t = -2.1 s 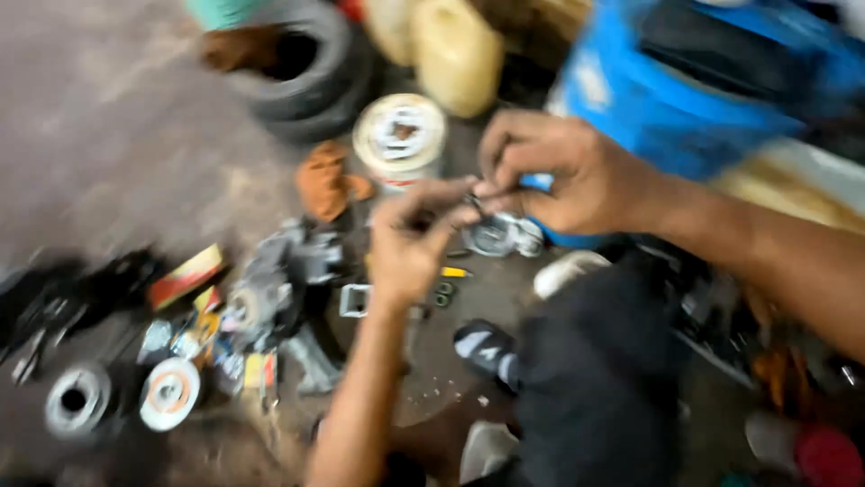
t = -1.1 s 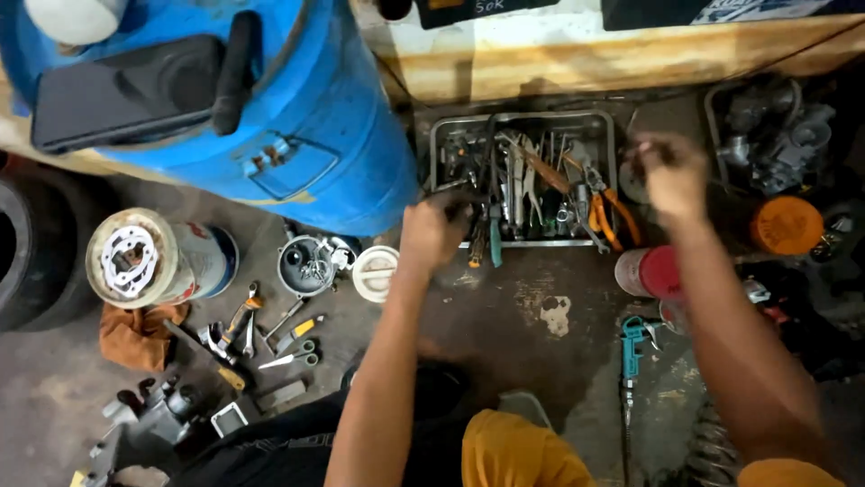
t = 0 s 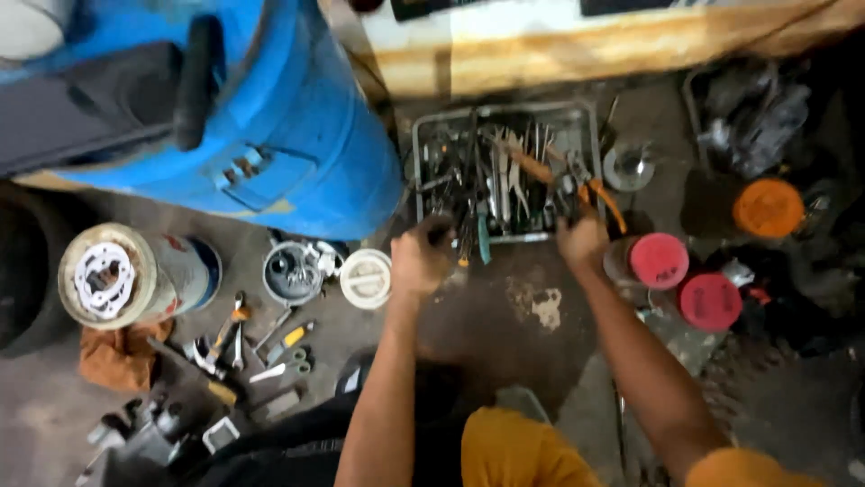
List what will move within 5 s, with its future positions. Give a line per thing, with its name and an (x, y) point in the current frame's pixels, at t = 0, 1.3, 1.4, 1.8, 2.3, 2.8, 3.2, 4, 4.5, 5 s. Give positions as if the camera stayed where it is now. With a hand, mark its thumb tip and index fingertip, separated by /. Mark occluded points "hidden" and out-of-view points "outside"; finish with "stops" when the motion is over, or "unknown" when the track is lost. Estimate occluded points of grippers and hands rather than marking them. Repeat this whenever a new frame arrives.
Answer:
left hand: (454, 232)/(452, 223) outside outside outside outside outside outside outside outside outside
right hand: (565, 212)/(579, 206) outside outside outside outside outside outside outside outside outside

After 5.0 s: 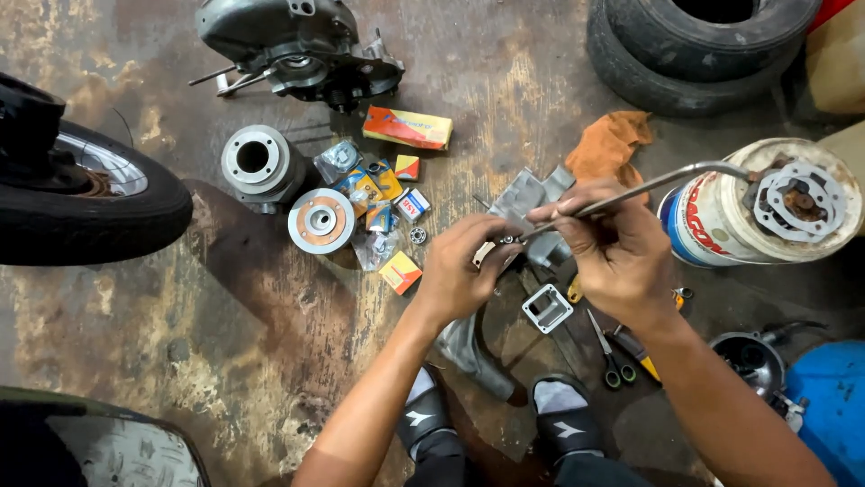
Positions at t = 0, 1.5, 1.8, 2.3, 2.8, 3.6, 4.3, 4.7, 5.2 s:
long L-shaped metal wrench: (635, 193) (705, 269) (720, 274) (760, 288) (752, 278) (737, 280) (742, 284) outside hidden
square aluminium intake manifold: (546, 308) (554, 318) (571, 307) (599, 311) (599, 301) (580, 298) (568, 303) (518, 196) hidden
small metal bolt: (510, 239) (613, 286) (624, 284) (626, 284) (623, 275) (607, 273) (605, 277) hidden hidden
left hand: (518, 244)/(515, 231) (561, 349)/(532, 300) (572, 341)/(549, 305) (601, 342)/(570, 303) (615, 341)/(555, 289) (596, 335)/(537, 284) (591, 340)/(522, 283) (605, 284)/(417, 168) unknown
right hand: (562, 217)/(567, 212) (651, 278)/(660, 270) (659, 280)/(672, 273) (659, 285)/(676, 282) (651, 279)/(669, 276) (633, 271)/(653, 270) (623, 271)/(642, 271) (739, 6)/outside unknown

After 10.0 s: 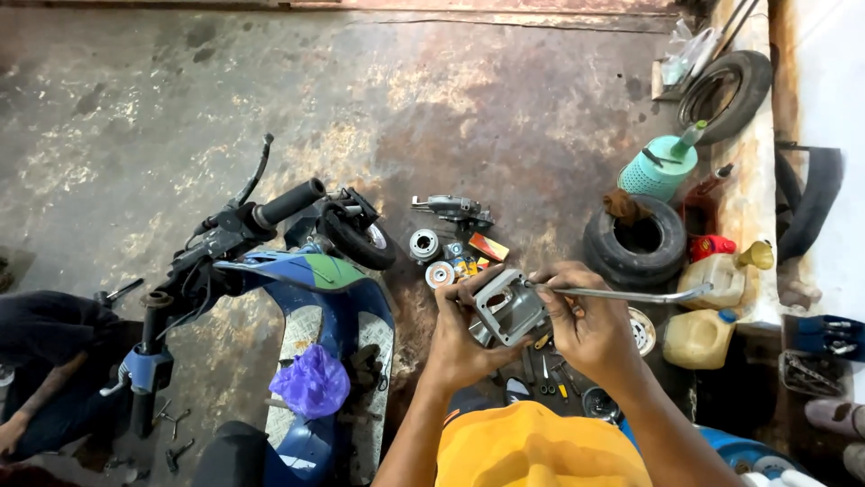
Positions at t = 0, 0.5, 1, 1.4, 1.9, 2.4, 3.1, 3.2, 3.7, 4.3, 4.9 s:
long L-shaped metal wrench: (626, 295) (644, 292) (663, 266) (599, 273) (550, 257) (533, 259) (533, 260) (528, 262) (521, 261) (527, 262) (540, 265)
square aluminium intake manifold: (510, 307) (517, 312) (509, 282) (478, 266) (506, 270) (508, 278) (511, 282) (512, 283) (509, 279) (511, 279) (494, 263)
left hand: (530, 344)/(472, 306) (535, 347)/(476, 302) (518, 306)/(468, 279) (492, 274)/(461, 267) (509, 279)/(499, 265) (509, 289)/(502, 273) (518, 275)/(517, 272) (519, 275)/(518, 274) (509, 266)/(509, 265) (513, 277)/(503, 272) (496, 273)/(485, 261)
right hand: (537, 290)/(549, 286) (561, 289)/(574, 284) (600, 267)/(615, 262) (568, 281)/(575, 280) (532, 268)/(539, 263) (525, 269)/(534, 262) (525, 273)/(533, 270) (525, 274)/(532, 271) (523, 276)/(526, 262) (522, 281)/(526, 280) (528, 271)/(532, 270)

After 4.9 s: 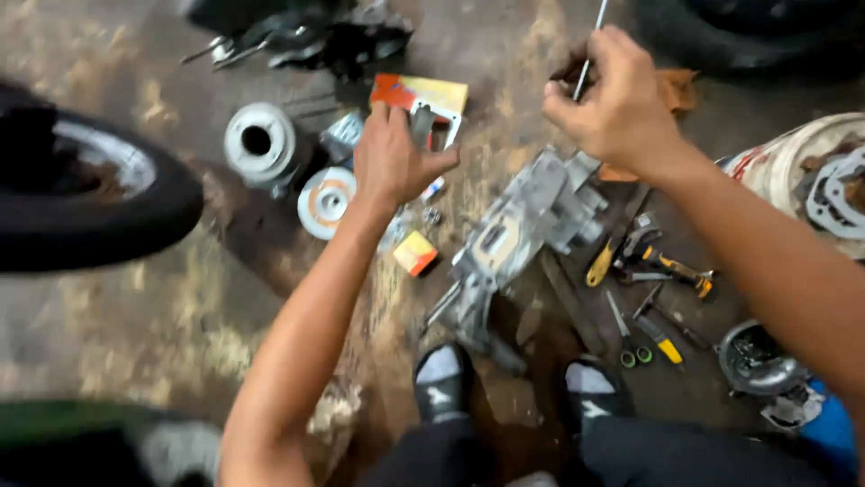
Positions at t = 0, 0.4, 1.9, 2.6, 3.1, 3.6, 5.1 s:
long L-shaped metal wrench: (591, 47) (381, 272) (477, 351) (597, 351) (621, 337) (604, 339) hidden
square aluminium intake manifold: (434, 126) (335, 337) (385, 457) (604, 448) (586, 392) outside outside
left hand: (450, 150)/(407, 128) (369, 290)/(338, 267) (426, 243)/(363, 218) (571, 378)/(524, 343) (559, 356)/(520, 319) (572, 380)/(578, 367) unknown
right hand: (549, 94)/(565, 81) (353, 330)/(368, 319) (487, 389)/(491, 372) (566, 369)/(581, 361) (582, 369)/(591, 356) (579, 380)/(596, 369) unknown

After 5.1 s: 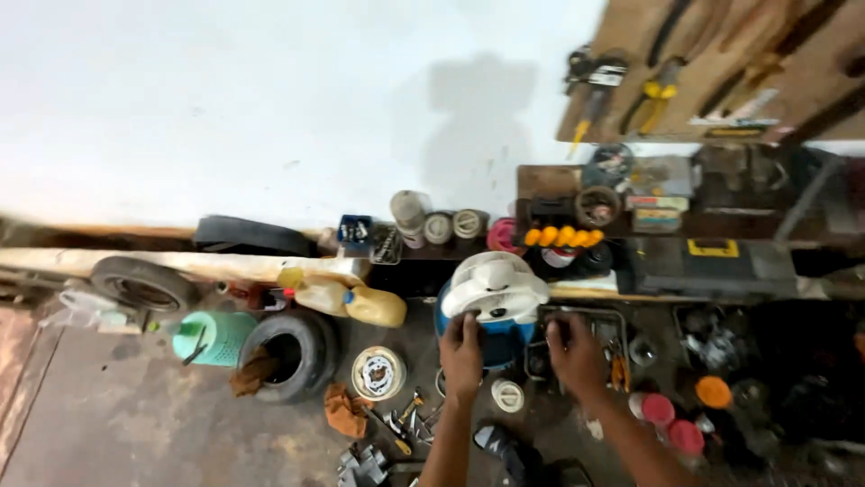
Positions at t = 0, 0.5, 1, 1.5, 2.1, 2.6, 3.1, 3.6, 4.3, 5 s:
small plastic box with red label: (658, 204) (658, 204) (684, 123) (684, 110) (686, 110) (642, 213) (445, 361) (355, 418) (368, 437) (408, 456)
left hand: (469, 320)/(479, 315) (591, 225)/(600, 227) (664, 133)/(670, 139) (668, 120)/(677, 125) (672, 112)/(668, 116) (645, 198)/(639, 202) (392, 363)/(402, 365) (306, 460)/(323, 456) (376, 463)/(370, 456) outside/(413, 483)
right hand: (552, 330)/(550, 328) (688, 245)/(688, 247) (667, 122)/(717, 113) (666, 104)/(725, 90) (675, 105)/(736, 85) (638, 222)/(681, 174) (445, 374)/(428, 345) (346, 444)/(333, 429) (389, 466)/(365, 463) outside

